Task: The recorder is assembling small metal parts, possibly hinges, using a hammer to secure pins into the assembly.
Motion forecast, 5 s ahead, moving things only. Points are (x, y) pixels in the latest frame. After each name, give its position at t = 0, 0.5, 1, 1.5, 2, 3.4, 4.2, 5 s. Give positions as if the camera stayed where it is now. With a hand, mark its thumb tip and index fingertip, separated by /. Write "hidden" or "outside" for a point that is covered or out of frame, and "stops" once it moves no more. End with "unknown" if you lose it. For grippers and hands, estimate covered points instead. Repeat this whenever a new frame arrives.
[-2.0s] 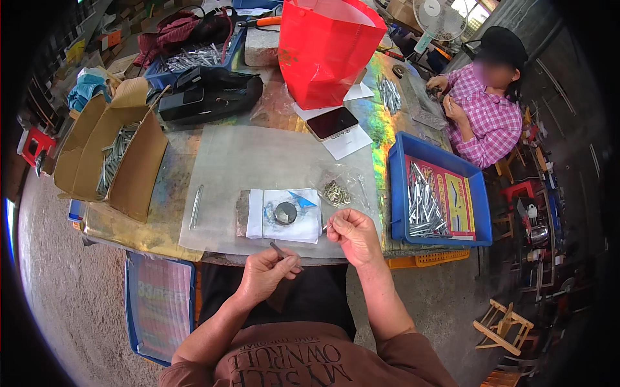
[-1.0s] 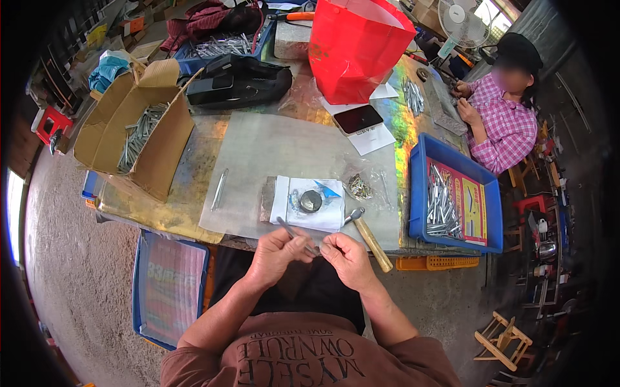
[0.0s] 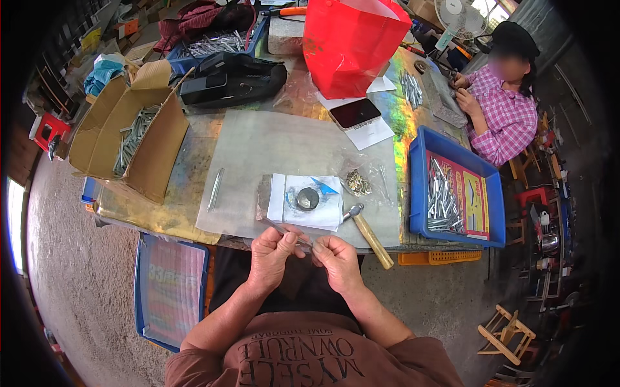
wooden-handled ball-peen hammer: (369, 235) (369, 235) (369, 235) (368, 231) (369, 235) (363, 199) (349, 210) (371, 243)
slim metal tweezer assembly: (288, 233) (282, 220) (292, 193) (293, 193) (313, 195) (316, 195) (317, 197) (283, 181)
left hand: (293, 235)/(299, 232) (288, 218)/(292, 218) (297, 192)/(300, 194) (298, 194)/(299, 196) (309, 201)/(308, 200) (313, 204)/(312, 200) (314, 204)/(312, 201) (289, 180)/(299, 186)
right hand: (316, 244)/(313, 250) (320, 236)/(312, 243) (338, 241)/(328, 247) (375, 231)/(366, 236) (369, 244)/(376, 233) (386, 230)/(387, 184) (383, 234)/(380, 191) (374, 252)/(369, 234)

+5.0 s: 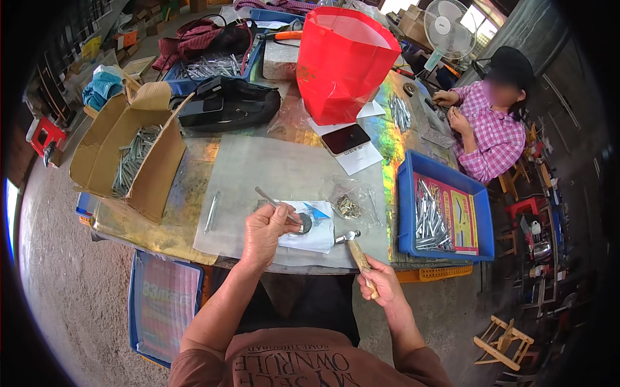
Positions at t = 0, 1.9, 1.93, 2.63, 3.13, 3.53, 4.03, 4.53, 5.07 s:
wooden-handled ball-peen hammer: (361, 263) (362, 245) stops
slim metal tweezer assembly: (278, 206) (298, 241) (300, 241) (316, 257) (316, 259) (315, 260) (315, 253) (317, 241) (317, 239)
shiny metal tweezer assembly: (373, 206) (382, 196) (378, 200) (324, 256) (322, 259) (321, 260) (319, 253) (322, 242) (322, 241)
left hand: (283, 205)/(293, 211) (305, 247)/(308, 233) (306, 247)/(308, 231) (319, 267)/(319, 239) (319, 269)/(318, 239) (318, 270)/(318, 242) (317, 262)/(318, 234) (323, 249)/(323, 225) (326, 248)/(323, 224)
right hand: (364, 271)/(359, 255) (380, 196)/(381, 198) (376, 200)/(377, 202) (325, 258)/(326, 258) (324, 260)/(323, 260) (322, 262)/(322, 262) (321, 252)/(321, 256) (324, 239)/(324, 244) (324, 238)/(325, 242)

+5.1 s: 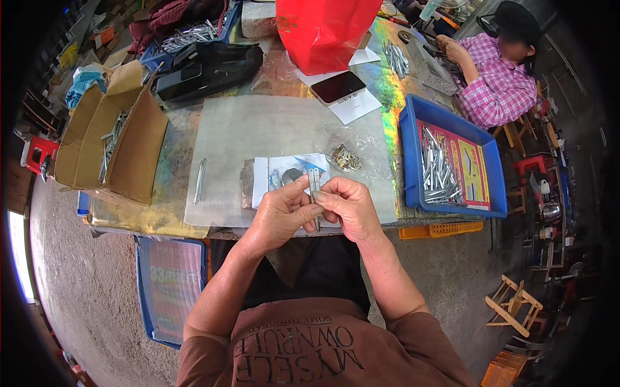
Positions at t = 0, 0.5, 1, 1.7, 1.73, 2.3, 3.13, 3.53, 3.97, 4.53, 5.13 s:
slim metal tweezer assembly: (313, 197) (311, 196) (310, 196) (306, 196) (304, 195) (308, 207) (287, 206) (287, 208) (281, 203) (292, 211) (284, 199)
shiny metal tweezer assembly: (318, 198) (316, 197) (315, 198) (319, 199) (319, 200) (325, 223) (315, 212) (316, 212) (314, 209) (322, 225) (326, 215)
left hand: (322, 206)/(319, 179) (322, 205)/(320, 175) (320, 206)/(318, 176) (314, 203)/(315, 178) (312, 201)/(313, 178) (308, 210)/(309, 205) (292, 210)/(288, 208) (293, 211)/(290, 210) (289, 207)/(285, 208) (300, 219)/(299, 214) (290, 208)/(292, 191)
right hand: (320, 195)/(321, 200) (318, 192)/(321, 198) (317, 193)/(320, 199) (322, 190)/(318, 198) (322, 190)/(318, 199) (324, 207)/(317, 221) (340, 213)/(341, 218) (340, 212)/(341, 217) (346, 203)/(341, 215) (324, 217)/(322, 234) (332, 212)/(332, 223)

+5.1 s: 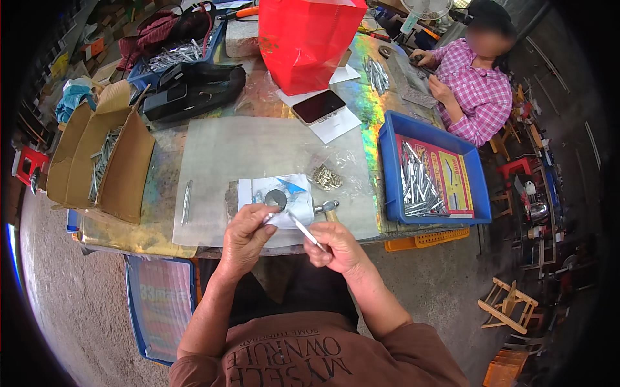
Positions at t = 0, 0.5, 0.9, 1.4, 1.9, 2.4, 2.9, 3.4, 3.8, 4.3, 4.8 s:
slim metal tweezer assembly: (267, 219) (265, 217) (270, 222) (267, 220) (249, 220) (190, 210) (187, 197) (184, 199) stops
shiny metal tweezer assembly: (307, 233) (362, 168) (356, 173) stops
left hand: (274, 227)/(275, 211) (267, 226)/(270, 212) (270, 233)/(272, 218) (266, 231)/(271, 218) (251, 229)/(254, 216) (192, 212)/(189, 203) (185, 198)/(181, 190) (178, 194)/(176, 187) (99, 152)/(92, 135) (115, 178)/(119, 168) (124, 181)/(119, 175)
right hand: (314, 229)/(315, 240) (360, 171)/(363, 177) (359, 175)/(362, 181) (355, 174)/(359, 179) (359, 173)/(362, 177) (366, 180)/(370, 180) (360, 198)/(362, 198) (354, 210)/(356, 208) (355, 209)/(356, 210) (354, 211)/(355, 217) (356, 215)/(356, 220)

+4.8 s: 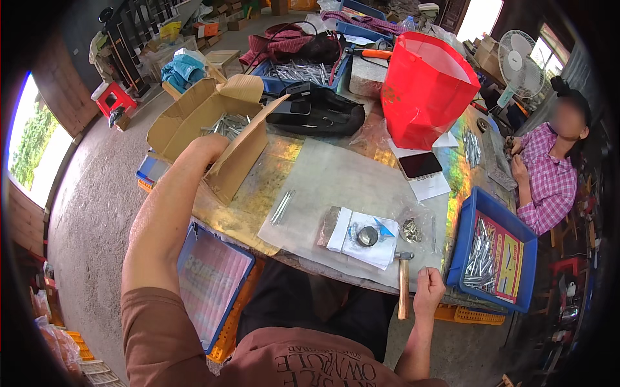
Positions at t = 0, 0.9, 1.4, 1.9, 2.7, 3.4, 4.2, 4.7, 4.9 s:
flat metal tweezer assembly: hidden (230, 113) (357, 254) (359, 263) (348, 248) (348, 246) (349, 254) stops
left hand: (227, 163)/(223, 156) (232, 124)/(237, 113) (358, 262)/(362, 255) (365, 272)/(367, 269) (352, 250)/(354, 252) (353, 249)/(356, 251) (356, 259)/(358, 258) stops
right hand: (424, 270)/(422, 274) (420, 274)/(418, 278) (370, 281)/(364, 283) (366, 284)/(361, 287) (416, 241)/(417, 240) (417, 241)/(419, 240) (419, 238)/(422, 236) (423, 236)/(424, 231) (425, 235)/(425, 227)

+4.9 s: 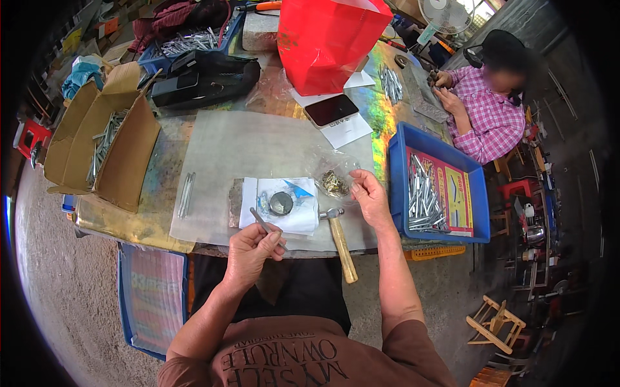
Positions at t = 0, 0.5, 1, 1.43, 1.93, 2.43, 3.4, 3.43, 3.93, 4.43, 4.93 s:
wooden-handled ball-peen hammer: (341, 246) (341, 246) (341, 246) (341, 246) (341, 246) (341, 246) (340, 244) (340, 245) (343, 242) (364, 230) (368, 189)
flat metal tweezer assembly: (268, 229) (269, 230) (268, 230) (267, 229) (268, 233) (265, 232) (267, 197) (268, 197) (273, 198) (288, 194) (286, 197)
tiny metal pin: (350, 175) (350, 184) (343, 203) (298, 248) (294, 254) (291, 246) hidden hidden hidden hidden hidden
left hand: (276, 233)/(279, 233) (277, 236)/(280, 234) (277, 235)/(280, 233) (270, 232)/(278, 230) (272, 236)/(279, 234) (272, 235)/(277, 234) (272, 199)/(273, 199) (272, 199)/(273, 199) (276, 200)/(276, 200) (284, 204)/(284, 201) (286, 204)/(283, 202)
right hand: (353, 185)/(350, 177) (354, 185)/(350, 179) (344, 207)/(343, 198) (304, 248)/(304, 235) (298, 253)/(298, 240) (295, 243)/(305, 230) (346, 244)/(351, 236) (346, 245)/(351, 237) (339, 254)/(349, 238) (356, 252)/(357, 222) (375, 229)/(379, 174)

